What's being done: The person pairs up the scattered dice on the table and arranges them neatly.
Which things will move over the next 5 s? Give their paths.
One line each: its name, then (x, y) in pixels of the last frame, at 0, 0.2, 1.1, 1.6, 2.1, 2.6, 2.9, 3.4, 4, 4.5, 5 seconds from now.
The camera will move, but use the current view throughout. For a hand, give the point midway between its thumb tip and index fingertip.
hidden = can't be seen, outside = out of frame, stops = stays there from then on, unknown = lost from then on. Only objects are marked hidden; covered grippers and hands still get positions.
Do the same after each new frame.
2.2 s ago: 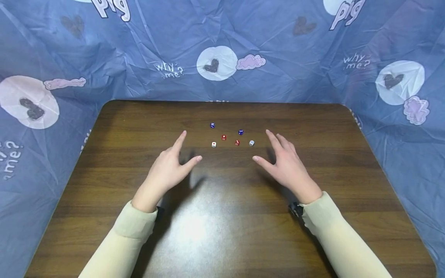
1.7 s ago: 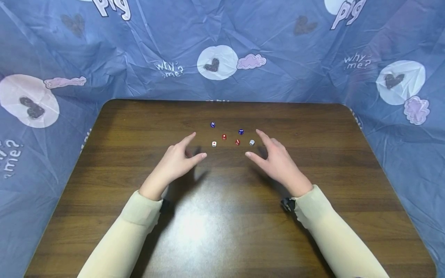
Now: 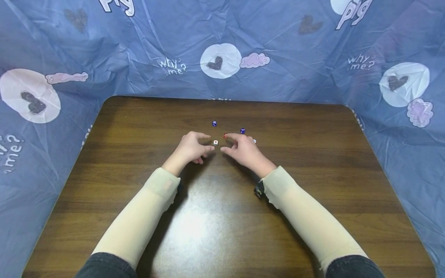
white die with red dot: (216, 143) (216, 143) (216, 143) (216, 145) (219, 157) (223, 164) stops
left hand: (211, 142) (211, 143) (215, 144) (216, 148) (219, 159) (222, 165) stops
right hand: (221, 142) (220, 142) (220, 144) (222, 145) (224, 152) (226, 162) (226, 163) (222, 164) stops

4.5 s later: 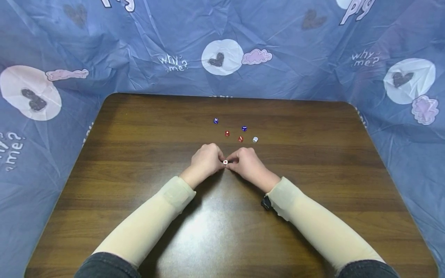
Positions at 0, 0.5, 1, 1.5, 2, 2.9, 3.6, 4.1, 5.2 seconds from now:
white die with blue dots: (255, 140) (255, 140) (255, 140) (255, 140) (255, 140) (255, 139) (254, 144) (239, 157) (230, 162)
right hand: (223, 163) (223, 162) (224, 162) (242, 143) (255, 138) (251, 140) (250, 145) (236, 158) (227, 163)

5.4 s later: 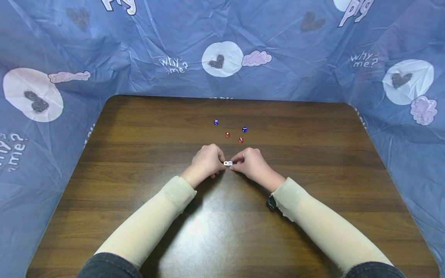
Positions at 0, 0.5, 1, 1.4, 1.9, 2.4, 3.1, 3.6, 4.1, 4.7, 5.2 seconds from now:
red die: (227, 135) (227, 135) (227, 135) (227, 135) (227, 135) (227, 134) (227, 135) (225, 139) (224, 148) (224, 154) (225, 154)
left hand: (223, 166) (223, 166) (222, 165) (219, 150) (222, 136) (226, 137) (226, 137) (224, 142) (223, 150) (224, 156) (224, 156)

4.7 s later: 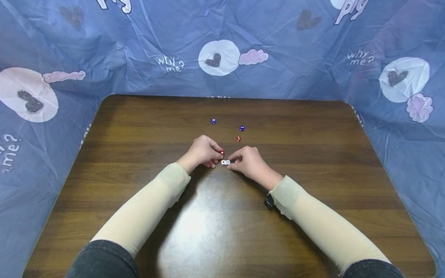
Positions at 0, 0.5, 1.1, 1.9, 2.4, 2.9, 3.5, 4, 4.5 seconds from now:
right hand: (225, 163) (225, 163) (225, 163) (231, 160) (238, 145) (234, 140) (234, 140) (234, 140) (231, 149)

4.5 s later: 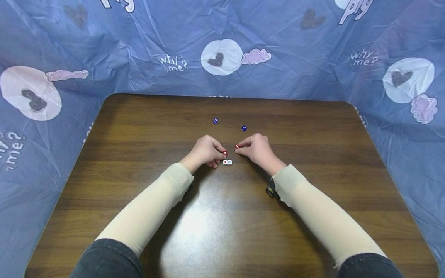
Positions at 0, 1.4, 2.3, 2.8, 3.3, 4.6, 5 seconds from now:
red die: (237, 147) (229, 153) stops
left hand: (225, 155) (225, 155) (224, 155) (224, 155) (225, 153) (213, 123) (214, 122)
right hand: (233, 148) (226, 154) stops

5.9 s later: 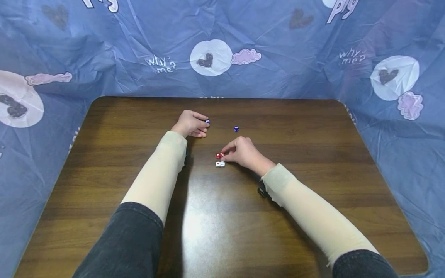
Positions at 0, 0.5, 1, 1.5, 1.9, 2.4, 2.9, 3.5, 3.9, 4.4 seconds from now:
blue die: (207, 121) (208, 122) (208, 124) (211, 130) (213, 138) (214, 145) stops
left hand: (208, 124) (208, 125) (208, 127) (211, 133) (212, 141) (214, 146) stops

